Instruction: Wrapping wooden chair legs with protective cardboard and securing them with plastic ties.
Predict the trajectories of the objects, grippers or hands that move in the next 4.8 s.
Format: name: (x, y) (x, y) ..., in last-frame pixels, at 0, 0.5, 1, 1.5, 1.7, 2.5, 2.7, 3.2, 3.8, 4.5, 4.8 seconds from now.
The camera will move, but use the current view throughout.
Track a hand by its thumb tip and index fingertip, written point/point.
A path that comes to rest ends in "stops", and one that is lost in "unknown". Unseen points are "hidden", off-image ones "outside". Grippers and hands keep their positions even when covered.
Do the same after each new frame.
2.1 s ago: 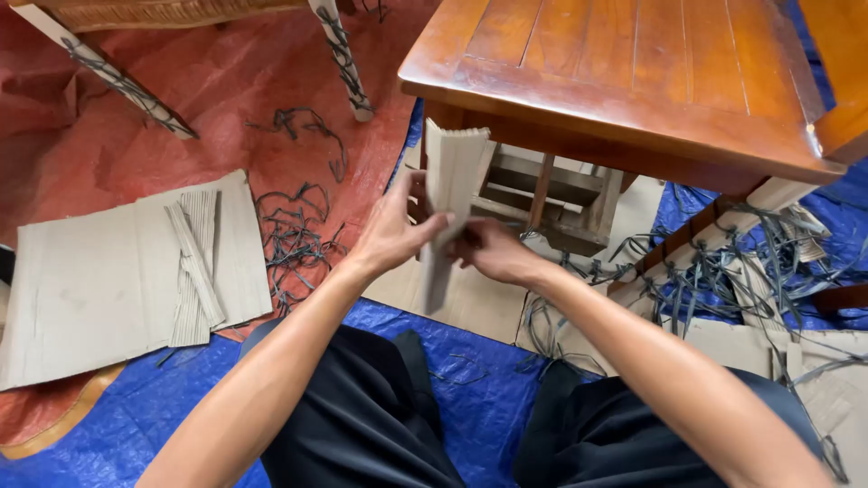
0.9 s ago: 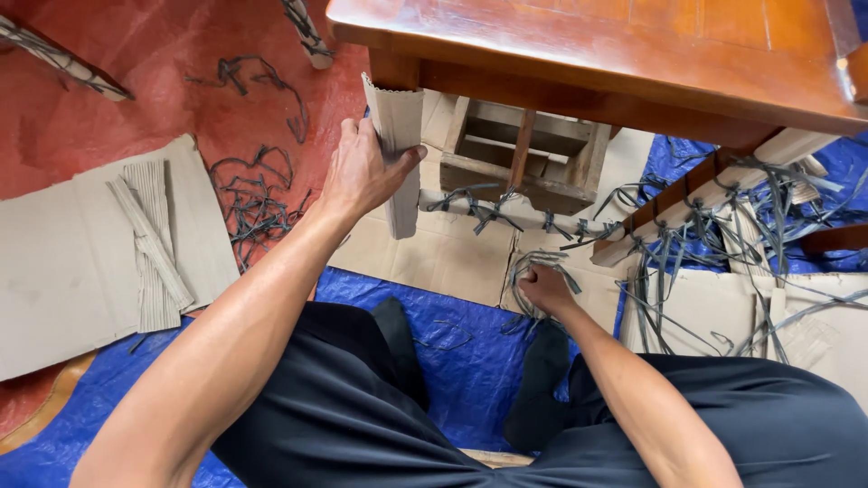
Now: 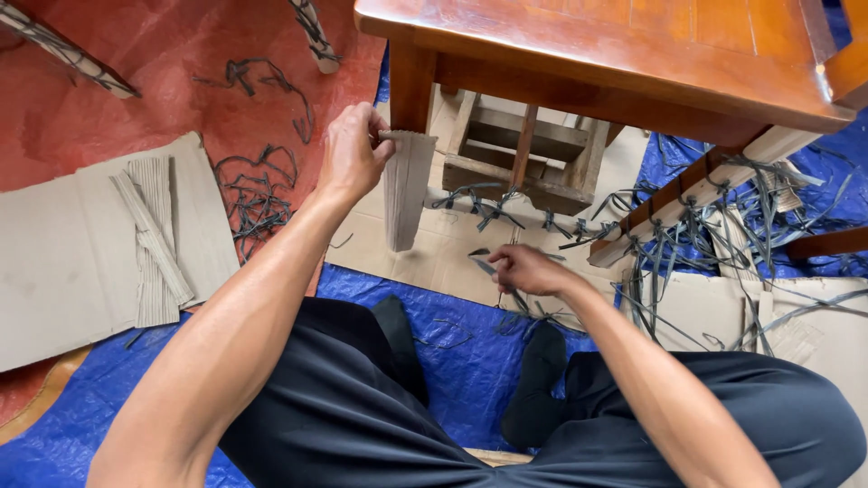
folded corrugated cardboard strip: (406, 187) (401, 115) (400, 91) (402, 93) (395, 96) (410, 116) (407, 104) (406, 110) (399, 102) (387, 101) (375, 104)
grey plastic tie: (488, 266) (492, 129) (452, 92) (451, 80) (450, 79) (458, 95) (416, 65) (401, 83) (395, 99) (392, 95) (386, 84)
left hand: (392, 142)/(376, 127) (395, 55)/(373, 48) (425, 92)/(389, 40) (413, 104)/(387, 27) (383, 65)/(376, 50) (401, 47)/(415, 71) (402, 52)/(414, 61) (366, 58)/(366, 71) (398, 89)/(388, 95) (402, 94)/(391, 96) (383, 74)/(371, 80)
right hand: (495, 274)/(492, 260) (503, 138)/(501, 136) (454, 97)/(445, 98) (415, 84)/(420, 73) (410, 82)/(419, 77) (415, 91)/(430, 74) (414, 87)/(431, 73) (416, 89)/(450, 93) (431, 102)/(443, 107) (420, 104)/(426, 105) (411, 90)/(412, 92)

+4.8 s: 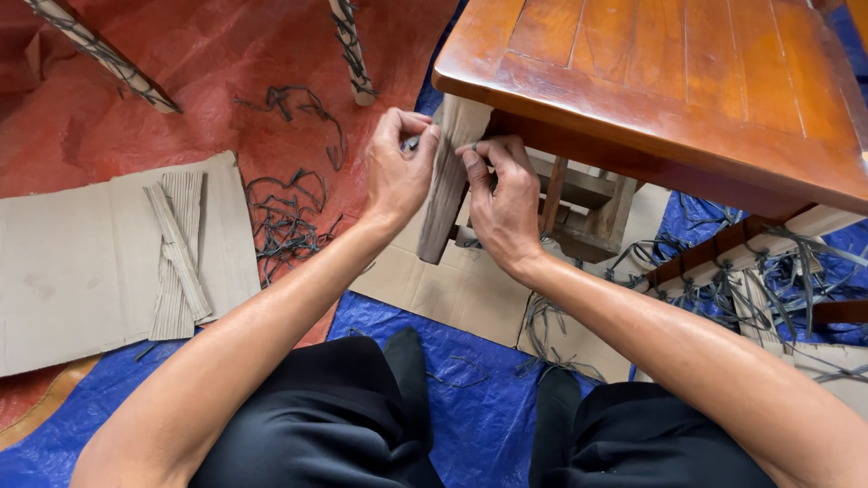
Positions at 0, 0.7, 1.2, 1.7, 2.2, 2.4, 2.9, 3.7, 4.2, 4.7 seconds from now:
grey plastic tie: (445, 146) (452, 159) (445, 155) (449, 143) (449, 150) (449, 152) (454, 142) (456, 137) (455, 135) (462, 141)
left hand: (435, 129)/(423, 133) (457, 161)/(448, 155) (448, 158)/(436, 159) (459, 155)/(435, 160) (434, 149)/(444, 130) (441, 153)/(439, 133) (449, 124)/(449, 147) (426, 113)/(428, 122) (431, 102)/(427, 105) (444, 134)/(430, 131)
right hand: (466, 152)/(466, 152) (466, 184)/(475, 181) (452, 155)/(459, 147) (459, 156)/(447, 133) (453, 154)/(450, 146) (460, 154)/(451, 143) (466, 155)/(460, 141) (480, 160)/(491, 161) (485, 153)/(495, 154) (476, 160)/(482, 168)

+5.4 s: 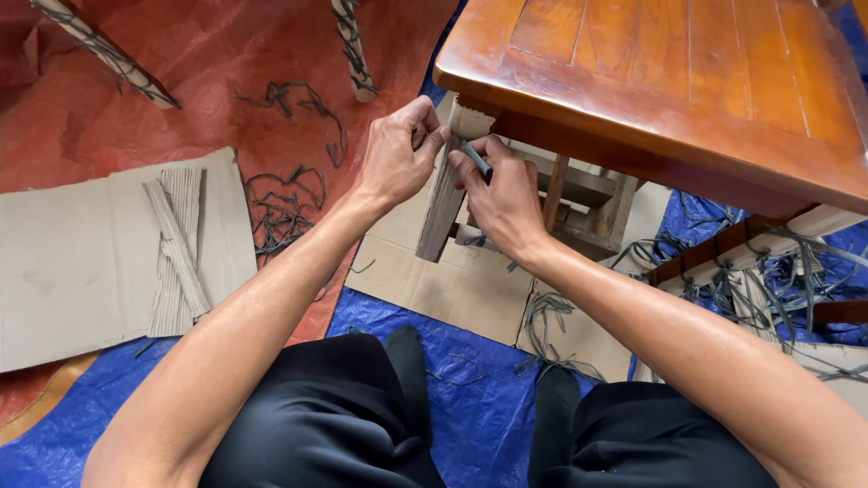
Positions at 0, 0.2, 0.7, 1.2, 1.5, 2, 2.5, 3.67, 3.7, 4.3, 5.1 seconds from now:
grey plastic tie: (465, 148) (458, 139) (452, 138) (458, 143) (445, 136) (419, 135) (441, 132) (436, 138) stops
left hand: (443, 129)/(427, 132) (446, 129)/(429, 132) (445, 132)/(428, 131) (441, 156)/(437, 153) (446, 160)/(442, 152) (446, 147)/(436, 140) (444, 153)/(442, 138) (440, 150)/(437, 138) (440, 150)/(437, 138) (442, 151)/(442, 149) (445, 147)/(440, 144)
right hand: (453, 152)/(461, 162) (464, 150)/(469, 162) (488, 164)/(473, 152) (475, 152)/(464, 137) (459, 144)/(462, 132) (454, 165)/(446, 140) (452, 145)/(456, 135) (459, 161)/(454, 141) (458, 162)/(454, 142) (451, 150)/(452, 140) (452, 149)/(452, 141)

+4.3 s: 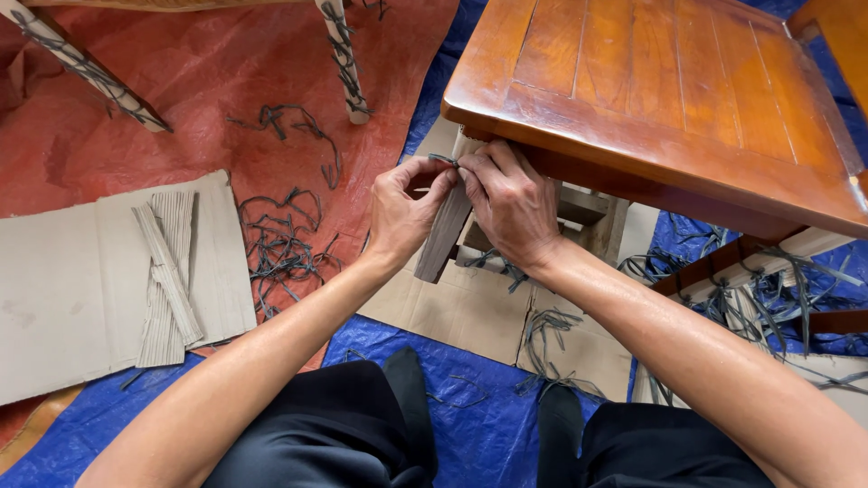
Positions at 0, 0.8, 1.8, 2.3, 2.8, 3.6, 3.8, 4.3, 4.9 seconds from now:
grey plastic tie: (448, 161) (453, 162) (459, 162) (477, 176) stops
grey plastic tie: hidden hidden (548, 328) (548, 328) (548, 328) (541, 332) (520, 333) (525, 312) hidden
left hand: (451, 173)/(451, 171) (455, 170)/(449, 167) (440, 169)/(440, 151) (426, 172)/(422, 145) (405, 252)/(395, 199) (449, 228)/(429, 195) (435, 240)/(419, 183) (413, 235)/(405, 194) (421, 208)/(422, 201)
right hand: (463, 173)/(463, 164) (463, 173)/(464, 165) (477, 165)/(485, 164) (507, 201)/(516, 192) (546, 344)/(549, 338) (516, 351)/(522, 349) (494, 342)/(497, 337) (516, 269)/(521, 279) (521, 235)/(518, 232)

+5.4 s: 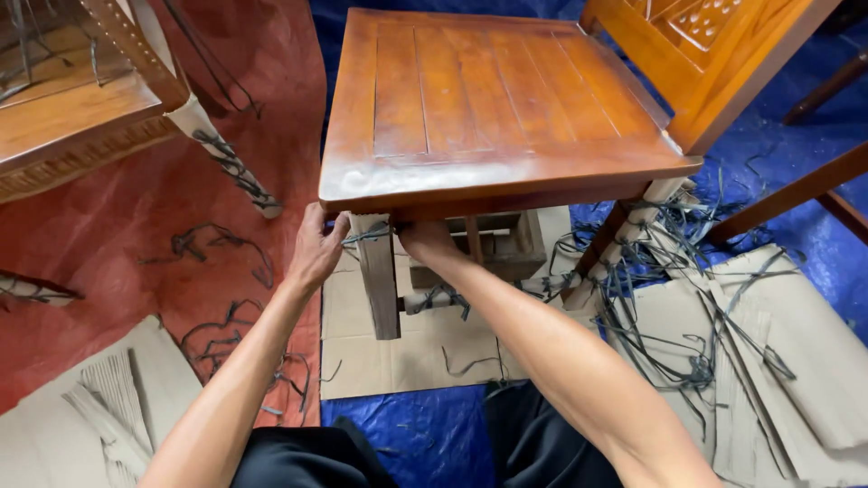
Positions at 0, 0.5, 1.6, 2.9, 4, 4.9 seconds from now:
grey plastic tie: hidden (379, 242) (366, 227) (333, 245) (316, 261) (313, 254)
left hand: (348, 218)/(344, 209) (347, 239)/(345, 214) (326, 225)/(324, 237) (364, 235)/(367, 263) (346, 241)/(334, 252) (339, 257)/(337, 254)
right hand: (396, 220)/(393, 214) (370, 221)/(370, 209) (407, 230)/(408, 234) (379, 246)/(367, 231) (359, 258)/(333, 242) (368, 245)/(351, 234)

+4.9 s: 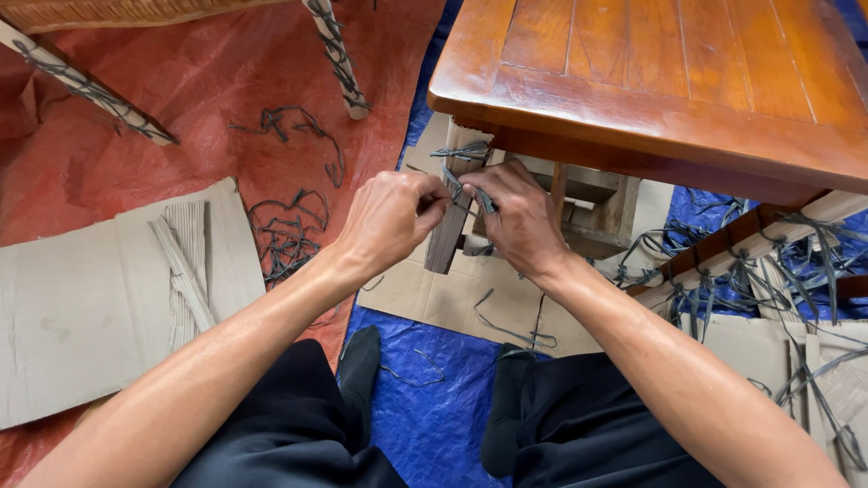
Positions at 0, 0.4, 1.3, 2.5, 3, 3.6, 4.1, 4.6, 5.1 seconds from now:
left hand: (444, 201)/(441, 198) (444, 206)/(440, 200) (451, 190)/(440, 176) (446, 170)/(438, 170) (443, 172)/(442, 175) (459, 181)/(449, 184) (458, 182)/(459, 190) (457, 183)/(465, 194) (453, 187)/(456, 189)
right hand: (477, 198)/(464, 180) (463, 192)/(466, 188) (467, 198)/(469, 184) (499, 185)/(502, 186) (488, 184)/(491, 183) (480, 185)/(487, 182) (478, 190)/(474, 200) (455, 200)/(448, 219) (464, 193)/(455, 207)

